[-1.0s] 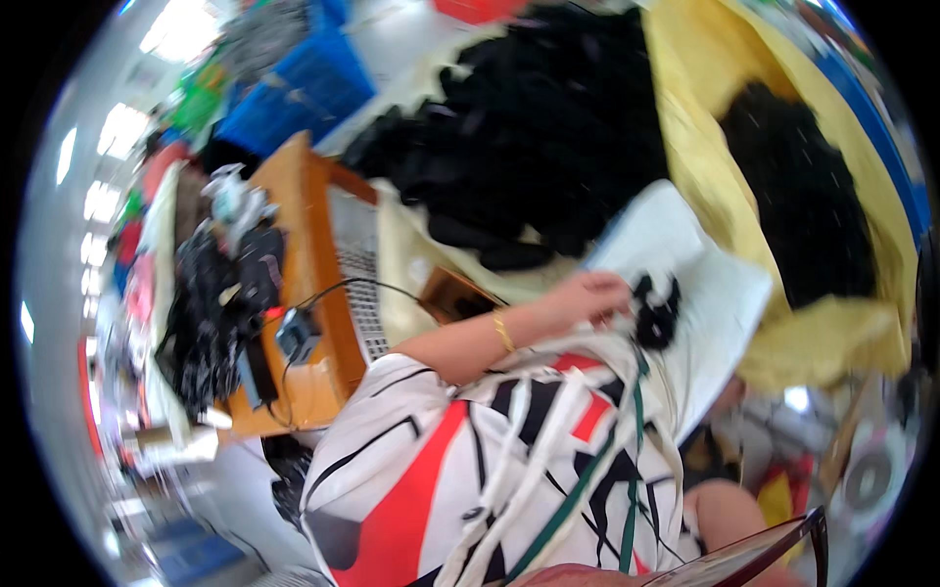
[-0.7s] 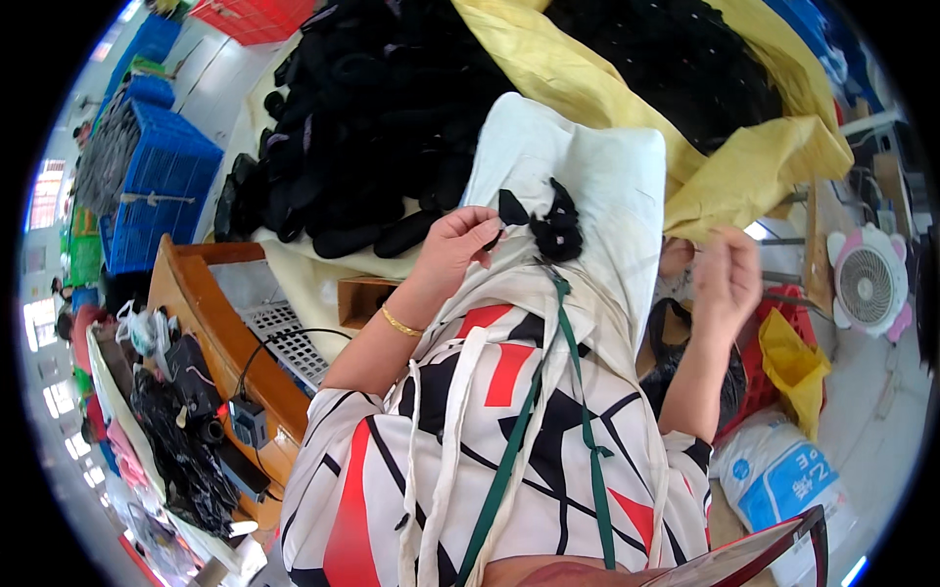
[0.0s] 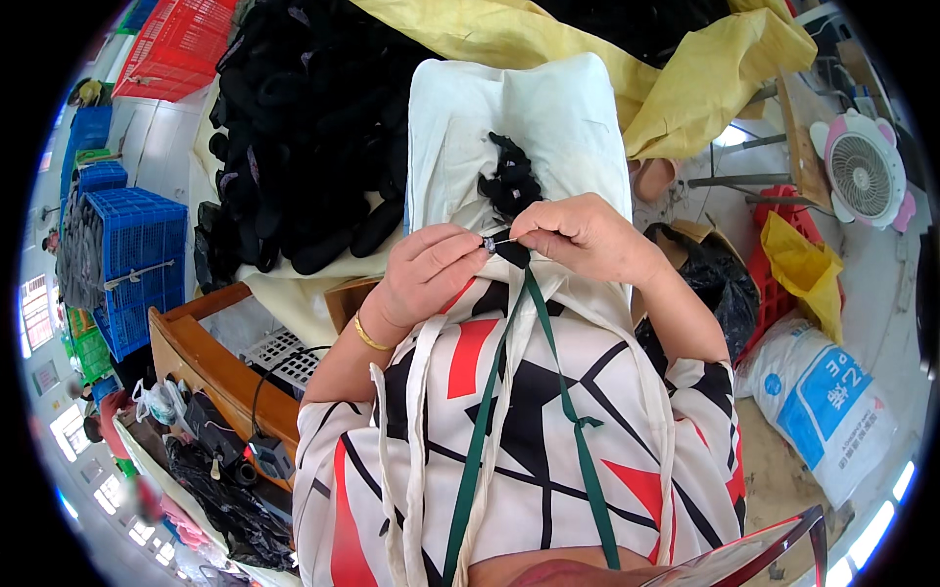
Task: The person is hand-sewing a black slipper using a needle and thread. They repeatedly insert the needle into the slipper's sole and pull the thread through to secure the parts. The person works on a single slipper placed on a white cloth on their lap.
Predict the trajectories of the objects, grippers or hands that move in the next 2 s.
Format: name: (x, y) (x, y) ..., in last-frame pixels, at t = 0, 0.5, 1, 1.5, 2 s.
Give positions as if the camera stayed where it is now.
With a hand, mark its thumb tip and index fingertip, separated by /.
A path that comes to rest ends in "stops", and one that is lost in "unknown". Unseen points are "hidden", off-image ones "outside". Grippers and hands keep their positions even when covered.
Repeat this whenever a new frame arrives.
small black strap with metal buckle: (504, 247) (504, 250) (505, 255) (494, 240) (489, 218)
left hand: (473, 258)/(481, 253) (475, 263)/(480, 258) (481, 266)/(486, 260) (489, 255)/(488, 233) (487, 233)/(484, 219)
right hand: (527, 242)/(520, 236) (528, 243)/(521, 239) (516, 252)/(518, 256) (508, 241)/(506, 239) (505, 212)/(512, 204)

